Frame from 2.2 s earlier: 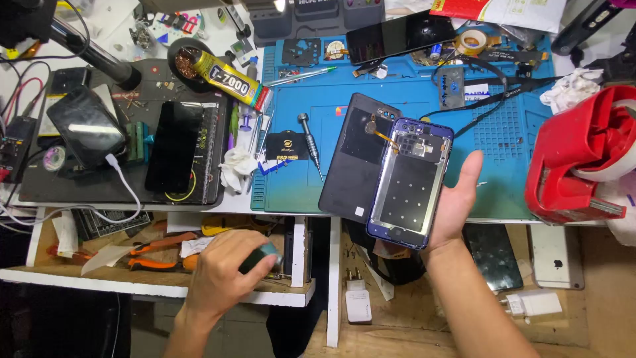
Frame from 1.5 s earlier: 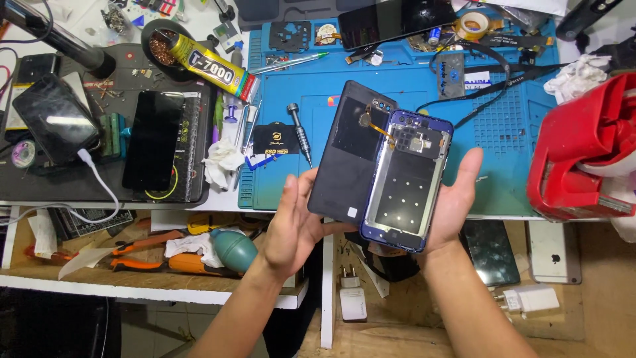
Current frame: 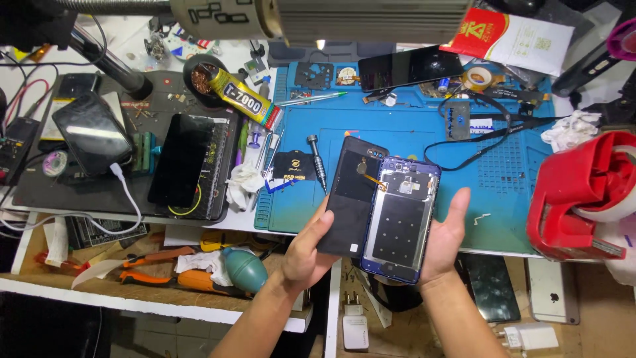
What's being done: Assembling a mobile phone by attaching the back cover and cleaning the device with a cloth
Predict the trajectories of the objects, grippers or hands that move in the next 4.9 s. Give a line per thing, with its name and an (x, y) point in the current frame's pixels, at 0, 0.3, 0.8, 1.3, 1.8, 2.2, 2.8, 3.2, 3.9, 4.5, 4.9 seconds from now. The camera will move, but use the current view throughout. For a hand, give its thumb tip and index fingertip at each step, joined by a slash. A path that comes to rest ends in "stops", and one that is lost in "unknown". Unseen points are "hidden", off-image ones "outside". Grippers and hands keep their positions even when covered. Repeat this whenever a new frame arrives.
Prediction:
blue smartphone body: (400, 219) (402, 220) (413, 220) (410, 219) (417, 221) (422, 219) stops
blue phone back cover: (352, 197) (364, 194) (387, 194) (388, 192) (389, 183) (402, 179) (405, 194) (413, 203) (424, 215) stops
left hand: (330, 221)/(345, 186) (348, 211)/(356, 174) (375, 211)/(383, 170) (373, 221)/(389, 171) (373, 192)/(387, 162) (391, 204)/(400, 166) (400, 227)/(389, 179) (419, 239)/(398, 184) (429, 257)/(411, 202) (422, 262)/(407, 209) (422, 259)/(408, 206)
right hand: (463, 204)/(400, 179) (471, 204)/(395, 179) (489, 199)/(401, 175) (487, 198)/(398, 180) (495, 194)/(401, 175) (503, 194)/(408, 166) (492, 199)/(399, 174) (490, 200)/(396, 177) (493, 208)/(412, 164) (481, 209)/(438, 157) (479, 207)/(436, 158)

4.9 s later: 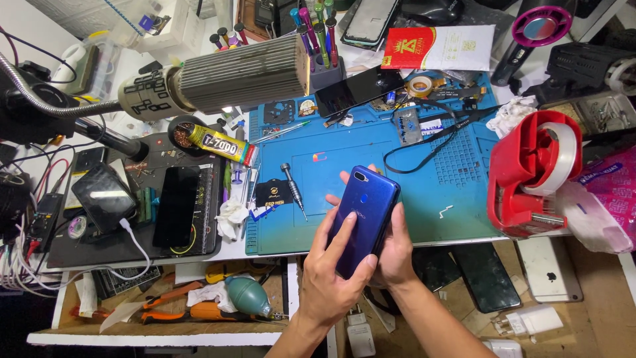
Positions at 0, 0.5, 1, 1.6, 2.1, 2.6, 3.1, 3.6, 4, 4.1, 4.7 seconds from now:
right hand: (400, 205)/(370, 169) (401, 206)/(371, 169) (402, 205)/(371, 168) (400, 206)/(368, 170) (398, 208)/(367, 170) (398, 209)/(367, 171) (397, 209)/(367, 172) (396, 208)/(365, 172) (396, 208)/(365, 172) (396, 208)/(365, 172) (363, 232)/(360, 174)

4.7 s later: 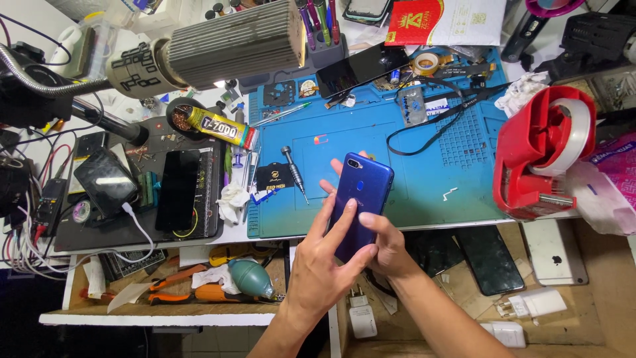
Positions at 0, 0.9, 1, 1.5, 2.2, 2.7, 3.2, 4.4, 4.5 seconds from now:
blue smartphone body: (361, 209) (359, 212) (359, 212) (337, 224) (369, 202) (358, 207) (355, 202) (325, 232) (325, 233)
blue phone back cover: (360, 208) (359, 212) (359, 212) (337, 224) (370, 202) (360, 207) (355, 202) (325, 232) (325, 233)
left hand: (373, 248)/(355, 201) (334, 224)/(335, 193) (333, 222)/(326, 186) (316, 240)/(314, 213) (312, 244)/(326, 224) (323, 260)/(327, 246) (299, 250)/(316, 235) (307, 227)/(310, 207) (306, 228)/(309, 210)
right hand: (361, 215)/(359, 157) (368, 222)/(339, 169) (366, 225)/(329, 174) (349, 233)/(328, 194) (377, 206)/(364, 187) (368, 212)/(354, 194) (365, 202)/(352, 182) (325, 235)/(316, 213) (319, 234)/(312, 221)

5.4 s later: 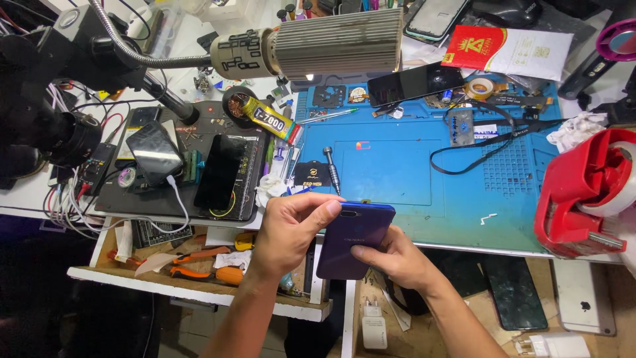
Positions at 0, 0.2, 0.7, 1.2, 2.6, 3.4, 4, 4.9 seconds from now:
left hand: (338, 205)/(344, 200) (333, 204)/(339, 200) (356, 215)/(362, 203) (359, 208)/(368, 205) (334, 205)/(344, 178) (332, 213)/(341, 199) (364, 213)/(362, 207) (360, 213)/(363, 207)
right hand: (352, 251)/(341, 241) (350, 250)/(338, 239) (348, 254)/(339, 249) (349, 256)/(343, 249) (355, 243)/(347, 238) (349, 238)/(344, 240) (351, 246)/(352, 248) (349, 248)/(343, 245)

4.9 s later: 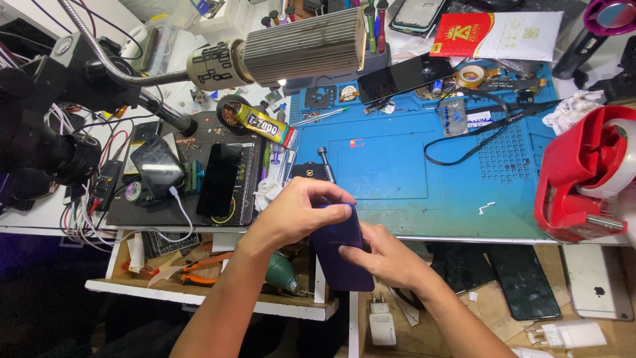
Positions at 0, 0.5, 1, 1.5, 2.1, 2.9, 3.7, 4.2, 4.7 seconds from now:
blue smartphone body: (340, 245) (343, 244) (373, 214) (360, 223) (366, 227) (361, 228) (435, 186) (419, 186) (404, 189)
blue phone back cover: (340, 245) (343, 244) (373, 214) (360, 223) (366, 227) (361, 229) (436, 188) (420, 187) (404, 189)
left hand: (349, 213)/(352, 207) (356, 205)/(359, 200) (353, 206)/(351, 192) (357, 193)/(360, 175) (364, 209)/(370, 187) (342, 187)/(360, 186) (396, 216)/(394, 193) (383, 200)/(386, 193) (386, 182)/(390, 165)
right hand: (344, 248)/(339, 246) (345, 249)/(336, 241) (375, 212)/(369, 189) (360, 217)/(355, 201) (373, 224)/(359, 209) (370, 231)/(359, 223) (452, 191)/(442, 172) (435, 188)/(429, 170) (414, 183)/(407, 164)

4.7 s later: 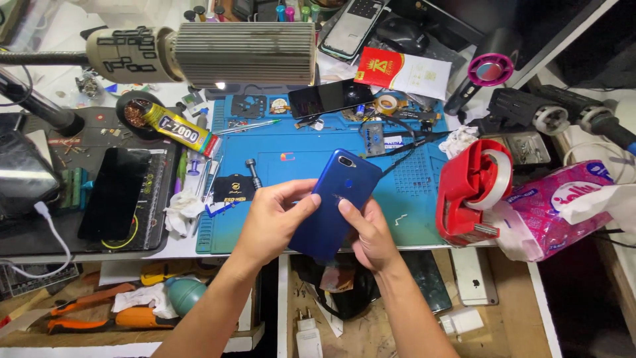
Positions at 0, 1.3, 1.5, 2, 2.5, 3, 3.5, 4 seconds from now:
blue smartphone body: (336, 206) (313, 164) (316, 175) (312, 176) (313, 177) (299, 186) (312, 197) (316, 201)
blue phone back cover: (336, 206) (310, 164) (313, 175) (310, 176) (312, 177) (299, 186) (312, 197) (316, 201)
left hand: (321, 199)/(324, 182) (296, 165)/(304, 150) (297, 173)/(305, 158) (293, 176)/(303, 160) (299, 180)/(300, 162) (314, 191)/(300, 169) (330, 204)/(317, 179) (334, 207)/(323, 181)
right hand: (345, 200)/(337, 182) (319, 222)/(331, 179) (325, 216)/(330, 183) (334, 210)/(337, 188) (340, 203)/(339, 200) (326, 212)/(327, 210) (332, 204)/(332, 196) (337, 200)/(336, 203)

